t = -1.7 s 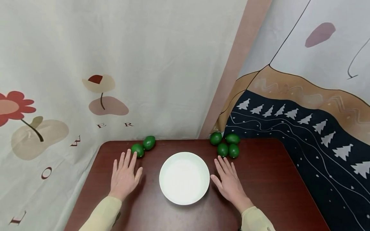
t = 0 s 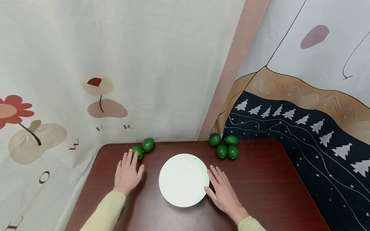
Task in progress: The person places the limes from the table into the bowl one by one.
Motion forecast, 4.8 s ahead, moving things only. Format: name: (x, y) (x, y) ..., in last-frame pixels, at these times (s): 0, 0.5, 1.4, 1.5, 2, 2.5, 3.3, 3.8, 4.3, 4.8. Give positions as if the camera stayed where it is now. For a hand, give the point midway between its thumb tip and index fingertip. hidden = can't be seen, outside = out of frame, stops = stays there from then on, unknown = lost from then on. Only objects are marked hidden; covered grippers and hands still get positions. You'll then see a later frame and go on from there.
green lime: (137, 153) (137, 153) (137, 153) (137, 153) (137, 153) (137, 153) (139, 155) (140, 158) (141, 161) (141, 163)
left hand: (134, 159) (133, 157) (132, 153) (132, 153) (133, 151) (134, 151) (134, 155) (135, 157) (136, 160) (137, 162)

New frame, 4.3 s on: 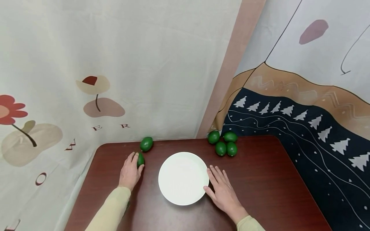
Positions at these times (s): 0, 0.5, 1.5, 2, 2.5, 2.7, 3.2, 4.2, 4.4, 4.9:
green lime: (140, 160) (140, 162) (143, 164) (147, 160) (150, 157) (151, 156) (152, 155) (158, 154) (159, 154) (164, 155)
left hand: (135, 159) (136, 161) (138, 163) (143, 158) (146, 156) (147, 156) (149, 155) (155, 154) (156, 155) (161, 157)

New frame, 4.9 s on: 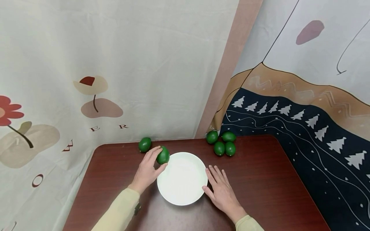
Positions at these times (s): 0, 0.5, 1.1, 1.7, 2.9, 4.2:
green lime: (162, 155) (166, 158) (169, 162) (171, 166) (173, 171) (177, 176)
left hand: (159, 158) (163, 160) (166, 164) (169, 168) (169, 173) (171, 176)

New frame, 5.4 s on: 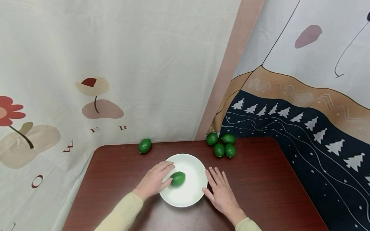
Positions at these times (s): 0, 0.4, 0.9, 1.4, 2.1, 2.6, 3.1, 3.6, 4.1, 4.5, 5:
left hand: (168, 173) (165, 170) (160, 166) (155, 162) (151, 161) (147, 158) (145, 155) (142, 152) (141, 149) (141, 147) (141, 145)

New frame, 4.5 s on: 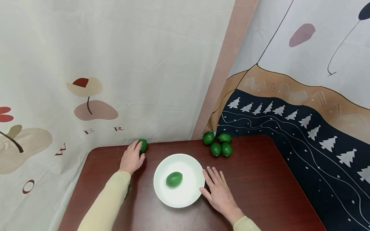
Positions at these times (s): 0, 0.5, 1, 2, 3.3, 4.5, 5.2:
green lime: (142, 146) (142, 146) (143, 146) (143, 148) (144, 151) (146, 155) (148, 154)
left hand: (137, 148) (137, 146) (137, 146) (138, 149) (139, 152) (140, 155) (143, 154)

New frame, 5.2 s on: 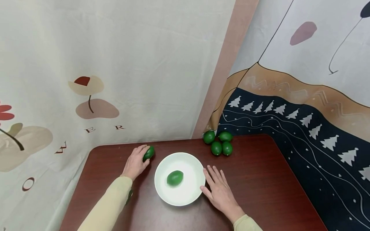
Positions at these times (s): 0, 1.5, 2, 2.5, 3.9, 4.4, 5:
green lime: (149, 153) (154, 148) (158, 148) (161, 149) (171, 156) (175, 159) (177, 163)
left hand: (143, 153) (149, 148) (153, 149) (157, 151) (166, 158) (169, 161) (172, 165)

